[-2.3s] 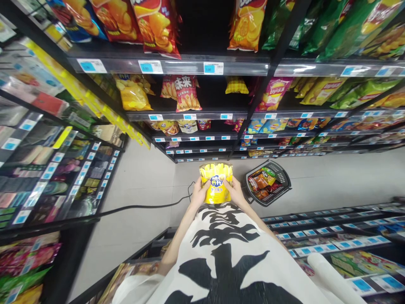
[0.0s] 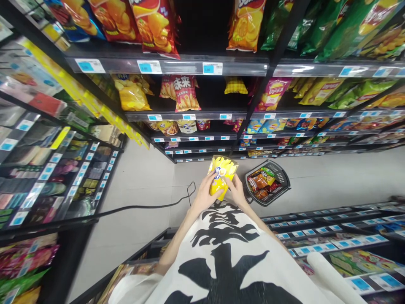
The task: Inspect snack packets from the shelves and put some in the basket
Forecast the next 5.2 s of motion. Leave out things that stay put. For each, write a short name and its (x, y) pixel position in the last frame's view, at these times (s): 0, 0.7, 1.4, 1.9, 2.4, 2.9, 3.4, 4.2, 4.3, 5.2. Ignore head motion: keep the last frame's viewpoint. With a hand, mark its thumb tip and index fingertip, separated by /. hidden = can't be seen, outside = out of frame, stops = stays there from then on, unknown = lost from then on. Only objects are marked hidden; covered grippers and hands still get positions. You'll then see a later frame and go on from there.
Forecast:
left hand: (222, 192)/(219, 175) (206, 187)/(212, 178) (217, 186)/(213, 178) (214, 182)/(213, 176) (211, 181)/(212, 178) stops
right hand: (227, 178)/(225, 175) (226, 178)/(223, 175) (219, 185)/(225, 180) (222, 182)/(224, 177) (222, 182)/(224, 176) (227, 179)/(225, 175) stops

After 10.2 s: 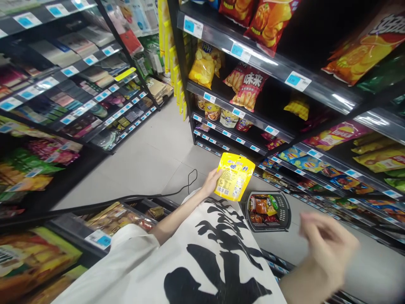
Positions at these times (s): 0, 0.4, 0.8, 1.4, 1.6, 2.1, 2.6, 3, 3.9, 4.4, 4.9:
yellow snack pouch: (234, 177) (240, 180) (256, 180) (257, 179) (256, 179) (254, 182) (252, 181) (251, 180) (252, 185) stops
left hand: (223, 170)/(227, 171) (229, 173)/(233, 173) (242, 198)/(243, 181) (240, 199)/(239, 182) (239, 199)/(239, 182) (240, 201)/(237, 180) (239, 197)/(236, 180) (237, 196)/(233, 180) (239, 207)/(234, 188) (238, 207)/(231, 190) (239, 206)/(231, 190)
right hand: (292, 206)/(296, 205) (238, 197)/(240, 185) (250, 194)/(250, 187) (242, 199)/(246, 194) (241, 198)/(245, 193) (240, 200)/(244, 190) (240, 200)/(242, 191) (239, 199)/(240, 194) (243, 205)/(244, 196) stops

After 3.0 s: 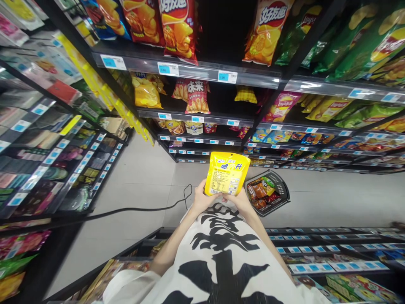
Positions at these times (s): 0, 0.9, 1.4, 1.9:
left hand: (221, 194)/(213, 181) (224, 203)/(215, 188) (224, 204)/(213, 192) (223, 203)/(214, 191)

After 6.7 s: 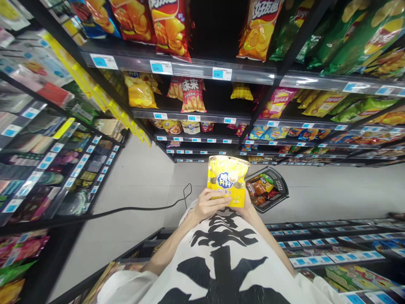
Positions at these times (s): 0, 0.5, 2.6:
left hand: (223, 204)/(231, 204) (221, 199)/(227, 198) (207, 183)/(214, 182)

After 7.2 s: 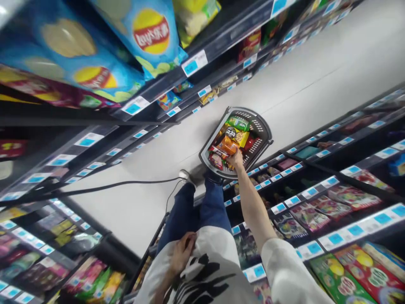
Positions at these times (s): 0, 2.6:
orange and black snack packet: (228, 148) outside
left hand: (193, 237)/(197, 236) outside

